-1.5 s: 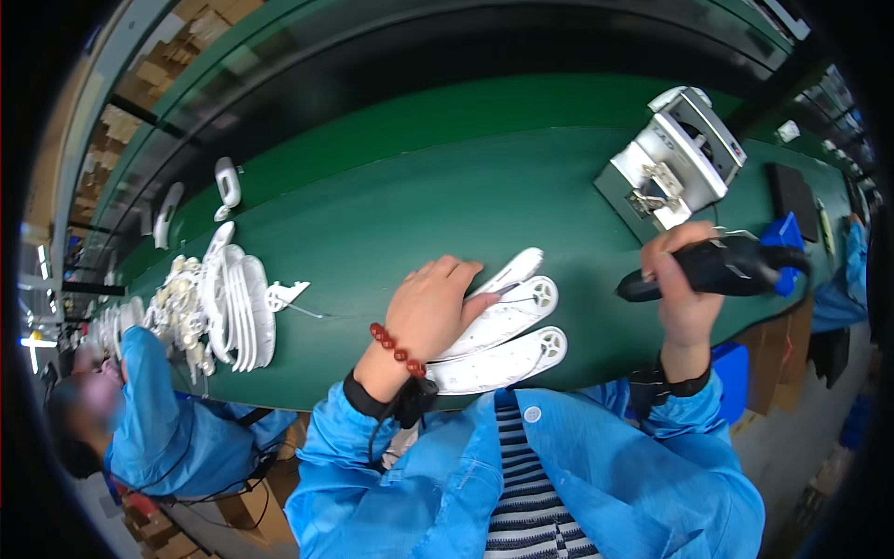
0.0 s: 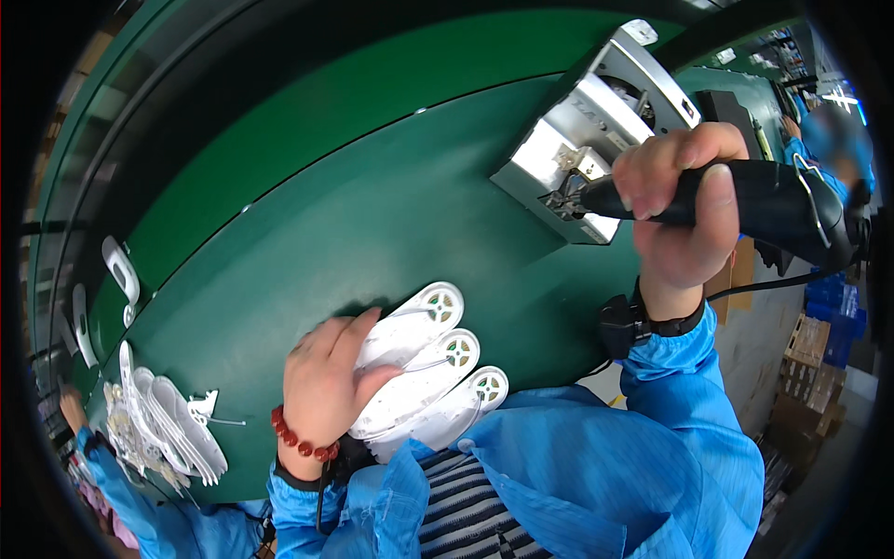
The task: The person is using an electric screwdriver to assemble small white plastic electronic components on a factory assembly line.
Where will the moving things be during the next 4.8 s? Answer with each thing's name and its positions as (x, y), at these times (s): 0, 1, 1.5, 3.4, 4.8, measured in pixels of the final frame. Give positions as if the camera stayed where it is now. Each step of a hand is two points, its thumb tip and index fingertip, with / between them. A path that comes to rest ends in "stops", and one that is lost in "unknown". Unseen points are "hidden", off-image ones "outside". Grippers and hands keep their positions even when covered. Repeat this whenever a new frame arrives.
black electric screwdriver: (726, 198) (705, 232) (662, 209) (713, 270) (720, 216)
white curved plastic shell with wire: (395, 331) (467, 275) (439, 296) hidden (376, 314)
left hand: (392, 363)/(373, 313) (468, 277)/(456, 252) (428, 300)/(411, 284) unknown
right hand: (715, 179)/(693, 157) (697, 230)/(657, 185) (546, 217)/(546, 222) (721, 303)/(672, 231) (745, 196)/(715, 165)

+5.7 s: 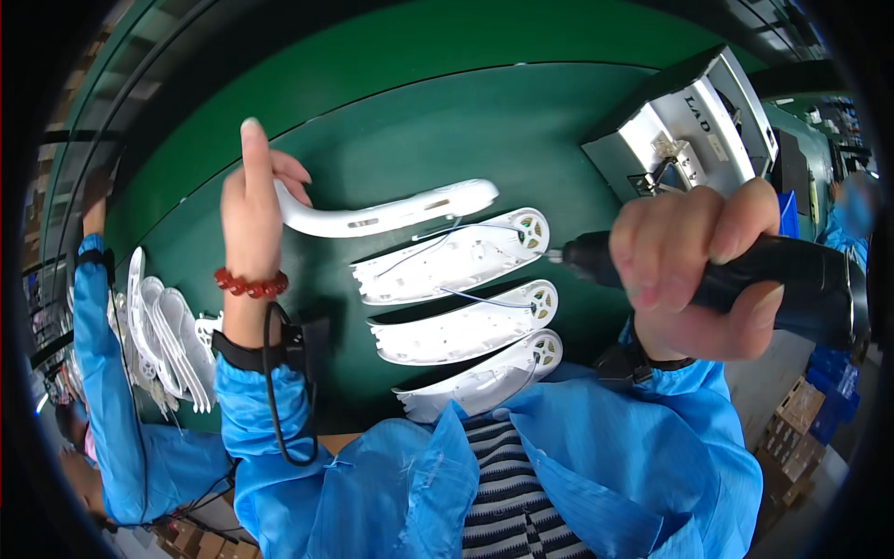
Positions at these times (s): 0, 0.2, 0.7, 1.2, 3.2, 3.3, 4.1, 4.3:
black electric screwdriver: (726, 277) (707, 275) (702, 259) (707, 277) (818, 279) (820, 279) (808, 325) (811, 313)
white curved plastic shell with wire: (450, 261) (450, 261) (489, 257) (490, 252) outside stops
white curved plastic shell with wire: (384, 214) (401, 199) (423, 148) (423, 148) (469, 229) (475, 233) (486, 241) (485, 240)
left hand: (253, 127)/(301, 171) (278, 160)/(301, 186) (481, 269)/(479, 231) (486, 263)/(484, 226) (446, 215)/(430, 197) (451, 218)/(434, 200) (473, 224)/(446, 212) (467, 225)/(445, 212)
right hand: (786, 310)/(729, 243) (761, 302)/(688, 230) (751, 267)/(685, 214) (714, 299)/(676, 227) (832, 264)/(817, 238) (832, 269)/(816, 240) (792, 295)/(790, 250) (827, 312)/(820, 267)

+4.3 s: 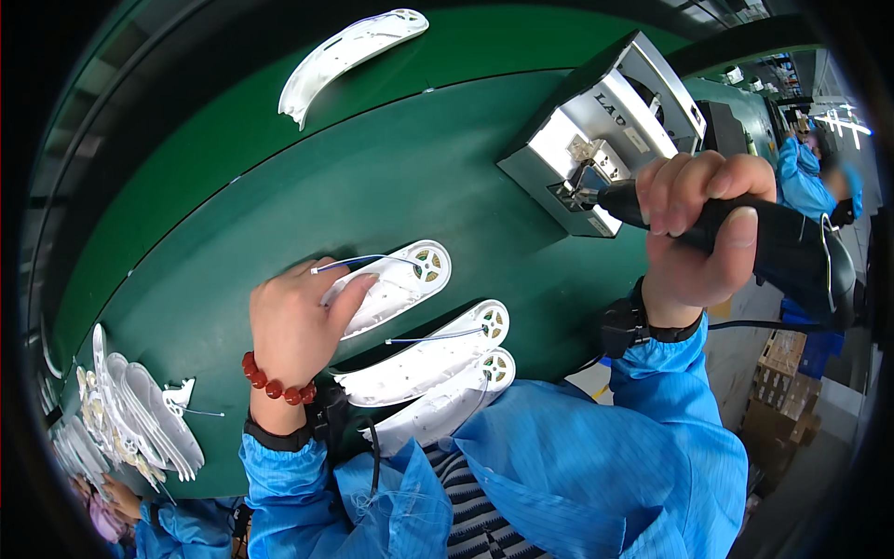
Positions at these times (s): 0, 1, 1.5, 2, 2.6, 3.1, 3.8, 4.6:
black electric screwdriver: (726, 238) (580, 291) (578, 296) (580, 294) (539, 223) (531, 211) (740, 215) (739, 211)
white curved plastic shell with wire: (380, 291) (342, 305) (342, 305) (342, 305) (361, 297) (360, 296) (384, 287) (384, 296)
left hand: (363, 283)/(344, 276) (415, 312)/(404, 288) (423, 315)/(412, 294) (420, 319)/(412, 293) (408, 321)/(378, 262) (403, 313)/(372, 268) (364, 292)/(353, 249) (350, 283)/(340, 270)
right hand: (746, 227)/(722, 180) (737, 348)/(648, 260) (728, 347)/(645, 260) (747, 329)/(649, 254) (553, 221)/(506, 167) (485, 212)/(474, 171) (779, 194)/(750, 174) (763, 194)/(737, 167)

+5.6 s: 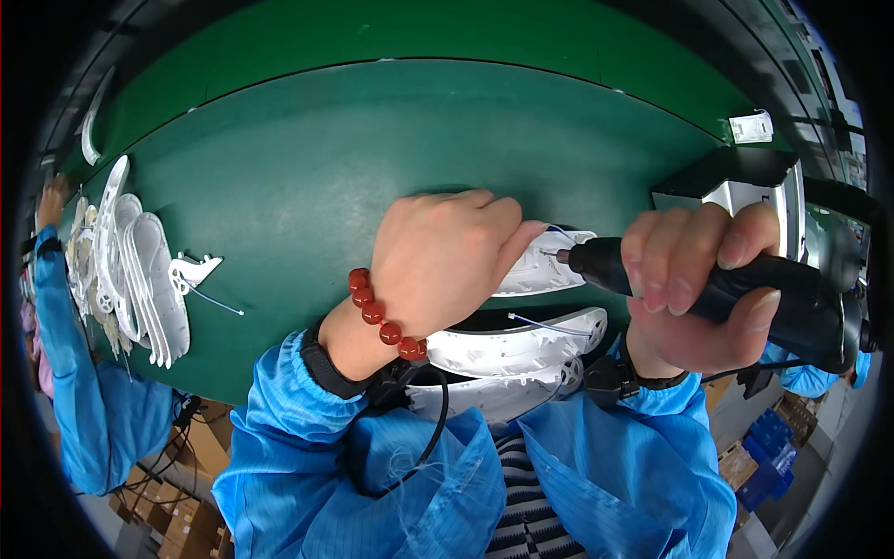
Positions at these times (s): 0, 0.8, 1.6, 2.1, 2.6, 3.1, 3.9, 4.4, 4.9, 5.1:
black electric screwdriver: (719, 291) (754, 323) (804, 330) (798, 319) (730, 354) (717, 342) (805, 360) (806, 330) (809, 316) (812, 328)
white curved plastic shell with wire: (514, 347) (514, 347) (514, 347) (514, 347) (514, 347) (514, 347) (514, 347) (532, 330) (524, 293) (532, 289)
white curved plastic shell with wire: hidden (515, 262) (534, 260) (531, 263) (520, 262) (516, 261) (501, 66) (593, 28) stops
right hand: (773, 353)/(737, 253) (742, 364)/(714, 279) (829, 333)/(822, 306) (830, 316)/(821, 292) (750, 417)/(744, 329) (736, 401)/(723, 318) (824, 370)/(822, 341) (824, 317)/(818, 295) (826, 299)/(818, 283) (826, 305)/(817, 291)

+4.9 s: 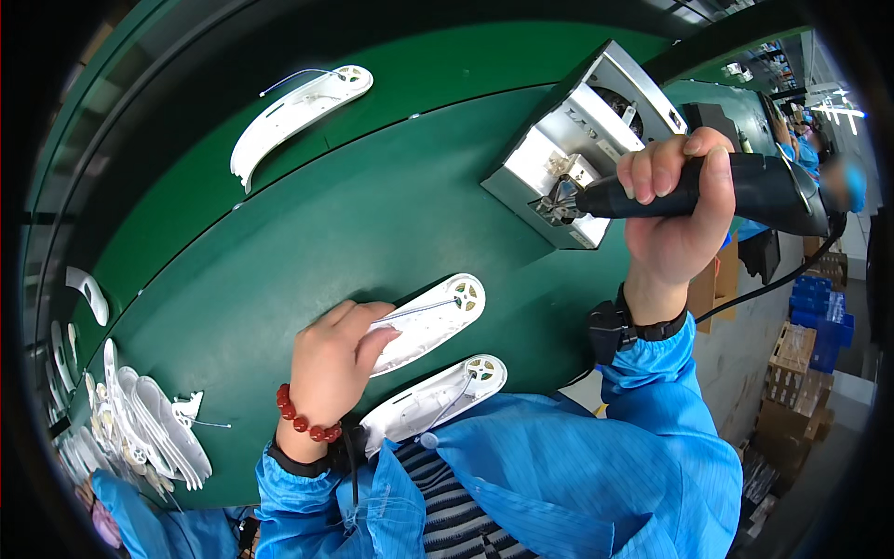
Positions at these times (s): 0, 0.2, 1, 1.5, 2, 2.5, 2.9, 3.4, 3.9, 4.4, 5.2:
black electric screwdriver: (705, 190) (720, 199) (561, 365) (533, 321) (548, 327) (516, 351) (708, 276) (717, 291) (731, 367) (438, 524) (331, 492)
white curved plastic shell with wire: (416, 328) (423, 322) (403, 351) (397, 356) (368, 363) (342, 377) (353, 386) (353, 386) (347, 389) (349, 395) (341, 396)
left hand: (388, 333)/(384, 314) (393, 326)/(390, 307) (373, 343)/(366, 337) (371, 346)/(358, 342) (336, 352)/(335, 346) (311, 367)/(311, 364) (316, 377)/(310, 374) (313, 379)/(310, 376) (304, 384)/(303, 382) (316, 388)/(309, 384) (307, 385)/(306, 379)
right hand: (717, 156)/(694, 147) (723, 162)/(699, 156) (589, 409)/(549, 329) (536, 361)/(509, 278) (402, 342)/(425, 300) (345, 381)/(370, 341) (750, 236)/(720, 217) (698, 252)/(678, 222) (602, 326)/(611, 276) outside/(461, 519) outside/(331, 476)

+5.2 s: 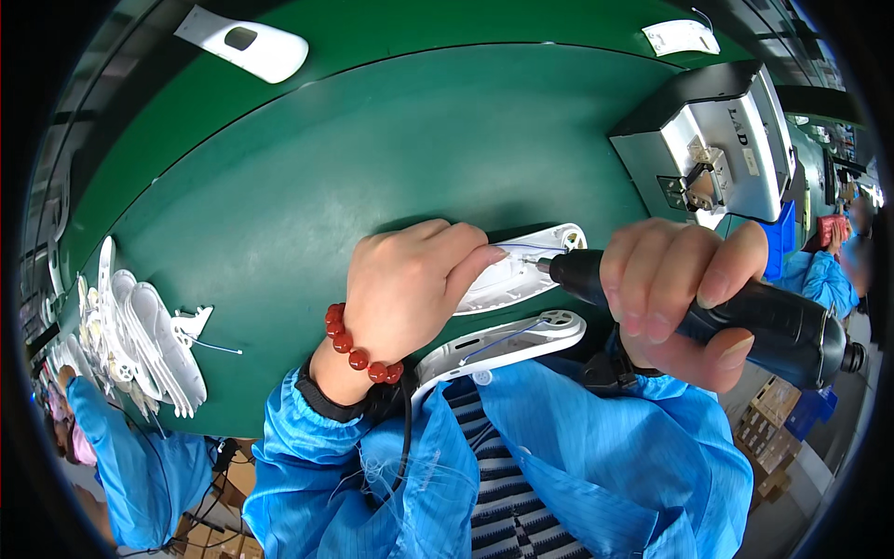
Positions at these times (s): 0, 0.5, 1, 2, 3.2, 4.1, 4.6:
black electric screwdriver: (705, 310) (690, 296) (746, 311) (799, 241) (710, 389) (830, 277) (822, 270)
white curved plastic shell with wire: (503, 275) (492, 282) (524, 274) (556, 269) (568, 282) outside outside
white curved plastic shell with oval opening: (246, 43) (246, 43) (246, 43) (246, 43) (246, 43) outside outside
left hand: (477, 254)/(473, 248) (483, 254)/(472, 251) (476, 256)/(467, 251) (479, 251)/(466, 247) (465, 258)/(460, 254) outside outside
right hand: (742, 369)/(718, 289) (712, 357)/(689, 265) (794, 361)/(774, 311) (847, 243)/(827, 213) (631, 410)/(651, 351) (828, 239)/(823, 228) (802, 213)/(800, 209)

